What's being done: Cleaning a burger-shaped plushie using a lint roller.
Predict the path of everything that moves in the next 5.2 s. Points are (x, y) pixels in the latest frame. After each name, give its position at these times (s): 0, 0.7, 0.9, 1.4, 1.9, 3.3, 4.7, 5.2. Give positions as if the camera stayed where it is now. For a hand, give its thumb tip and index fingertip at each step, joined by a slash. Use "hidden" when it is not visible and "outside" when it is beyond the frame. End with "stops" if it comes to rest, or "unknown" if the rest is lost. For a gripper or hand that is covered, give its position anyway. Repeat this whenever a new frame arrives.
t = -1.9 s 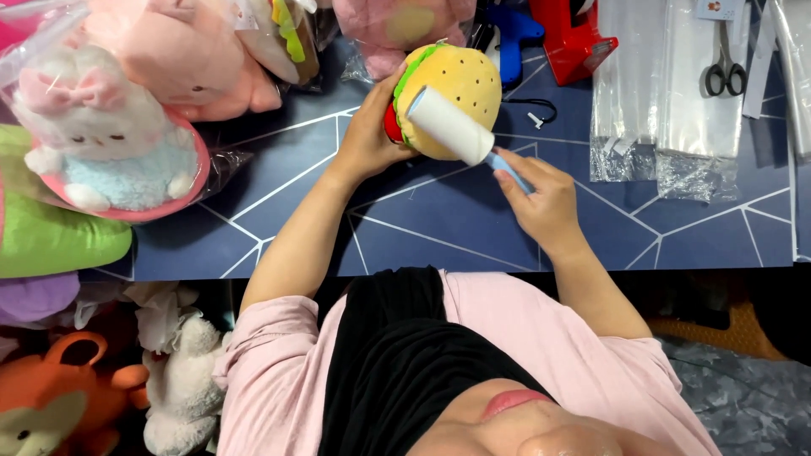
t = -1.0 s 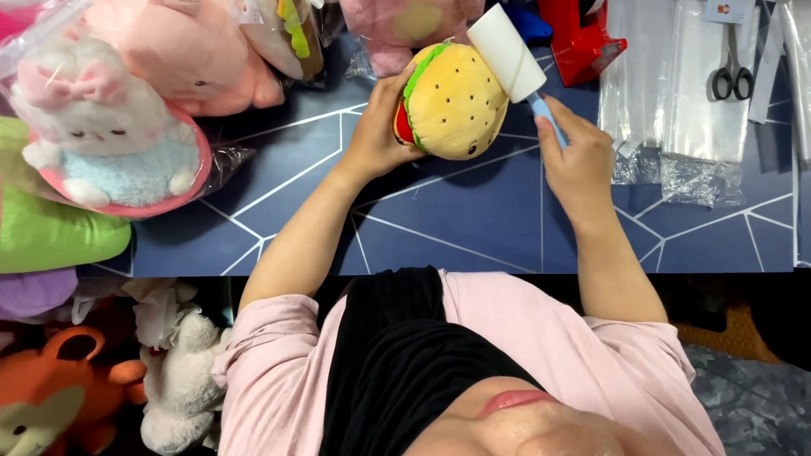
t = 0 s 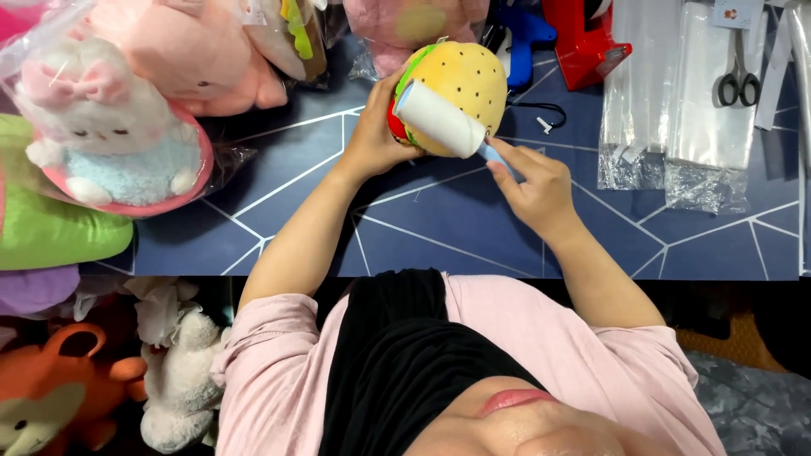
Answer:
burger-shaped plushie: (450, 98) (458, 120) (450, 115) (441, 93) stops
lint roller with blue handle: (451, 128) (523, 68) (492, 90) (515, 74) (507, 79) (520, 76) (488, 90) (502, 101)
left hand: (433, 150)/(408, 67) (443, 169)/(429, 82) (438, 166)/(427, 94) (428, 141)/(412, 73) (434, 149)/(406, 69) (438, 150)/(411, 69) (432, 142)/(409, 74) (433, 144)/(412, 71)
right hand: (496, 159)/(493, 138) (535, 124)/(531, 120) (519, 137)/(512, 129) (530, 123)/(541, 145) (521, 128)/(536, 150) (533, 119)/(530, 147) (502, 147)/(509, 130) (513, 165)/(518, 147)

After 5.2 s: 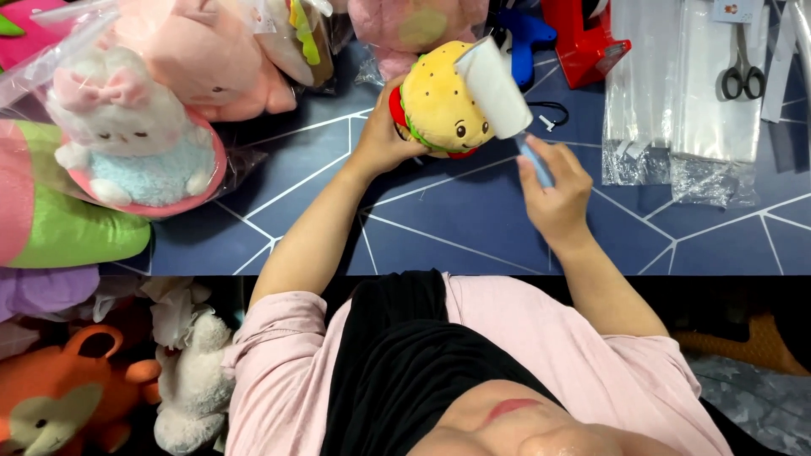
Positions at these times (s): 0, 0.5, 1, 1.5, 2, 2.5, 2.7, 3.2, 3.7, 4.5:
lint roller with blue handle: (503, 101) (455, 139) (469, 122) (493, 86) (519, 68) (490, 93) (477, 105) (505, 74) (447, 132) (469, 106)
right hand: (516, 163)/(519, 146) (496, 174)/(493, 156) (498, 170)/(497, 150) (521, 136)/(523, 117) (532, 117)/(536, 101) (512, 139)/(517, 123) (501, 147)/(502, 132) (527, 121)/(529, 104) (488, 168)/(484, 151) (497, 156)/(499, 137)

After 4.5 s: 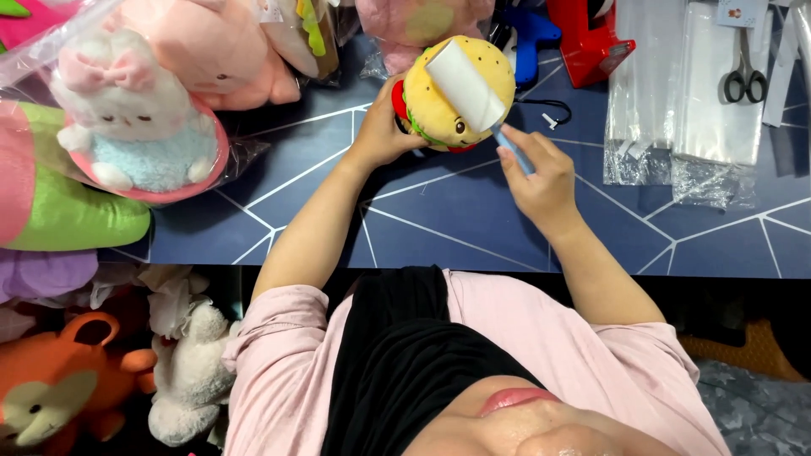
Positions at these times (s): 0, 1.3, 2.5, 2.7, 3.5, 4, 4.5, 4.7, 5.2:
lint roller with blue handle: (475, 99) (481, 98) (527, 74) (519, 81) (474, 120) (480, 105) (499, 92) (467, 118) (474, 114)
right hand: (502, 149)/(504, 131) (504, 151)/(506, 132) (533, 132)/(540, 113) (528, 139)/(534, 119) (509, 165)/(508, 148) (513, 155)/(511, 136) (517, 149)/(520, 129) (502, 159)/(501, 142) (504, 156)/(506, 138)

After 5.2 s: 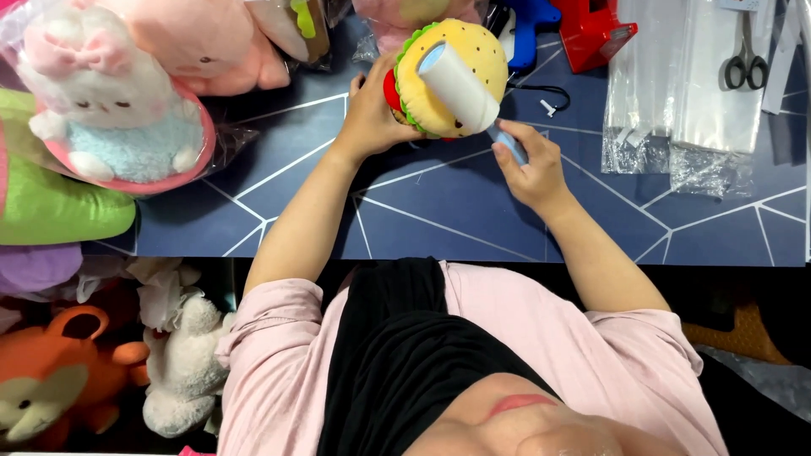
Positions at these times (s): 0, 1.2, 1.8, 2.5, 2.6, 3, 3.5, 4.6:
lint roller with blue handle: (469, 100) (517, 56) (521, 72) (527, 78) (522, 78) (501, 74) (501, 66) (491, 79)
left hand: (437, 135)/(413, 51) (430, 122)/(408, 58) (427, 128)/(405, 61) (429, 130)/(403, 55) (429, 128)/(403, 54) (431, 124)/(407, 54) (425, 121)/(404, 53) (426, 115)/(408, 47)
right hand: (500, 143)/(502, 125) (527, 111)/(538, 132) (530, 114)/(538, 122) (532, 111)/(538, 94) (528, 114)/(535, 97) (524, 121)/(527, 103) (522, 117)/(527, 101) (514, 120)/(516, 104)

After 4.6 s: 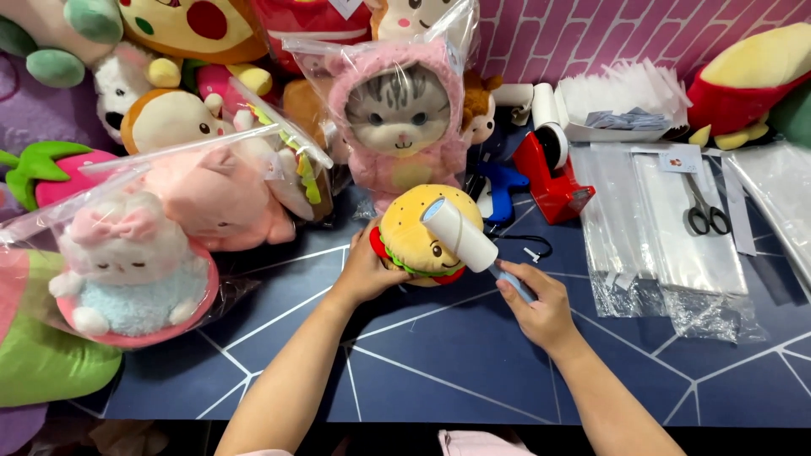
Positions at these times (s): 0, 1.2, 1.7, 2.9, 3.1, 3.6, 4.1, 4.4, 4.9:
lint roller with blue handle: (471, 246) (472, 246) (470, 247) (494, 222) (499, 218) (457, 256) (448, 271) (480, 225) (449, 266)
right hand: (497, 281)/(497, 267) (501, 286)/(499, 267) (498, 280)/(496, 265) (512, 264)/(513, 249) (518, 259)/(519, 246) (491, 293)/(489, 273) (489, 311)/(484, 290) (510, 271)/(507, 251) (487, 312)/(481, 290)

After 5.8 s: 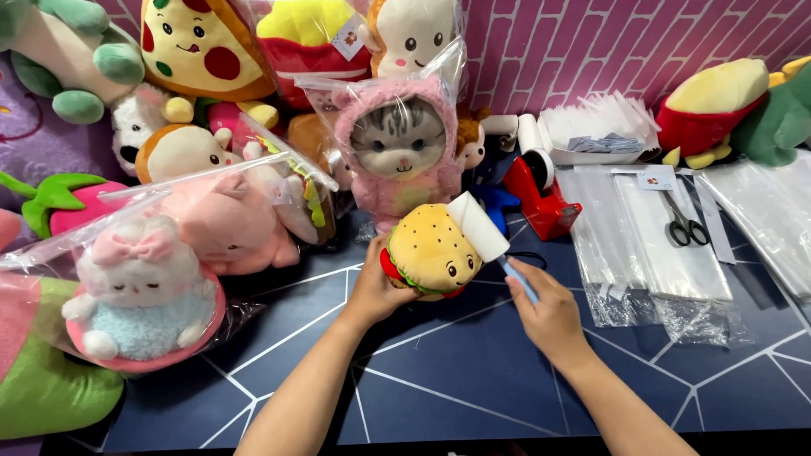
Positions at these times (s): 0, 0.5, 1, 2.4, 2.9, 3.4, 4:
lint roller with blue handle: (488, 239) (434, 286) (490, 229) (481, 239) (490, 233) stops
right hand: (506, 284)/(504, 265) (471, 315)/(465, 300) (508, 259)/(507, 246) (509, 262)/(512, 290) (514, 258)/(515, 286) (516, 259)/(511, 280) (518, 257)/(512, 275)

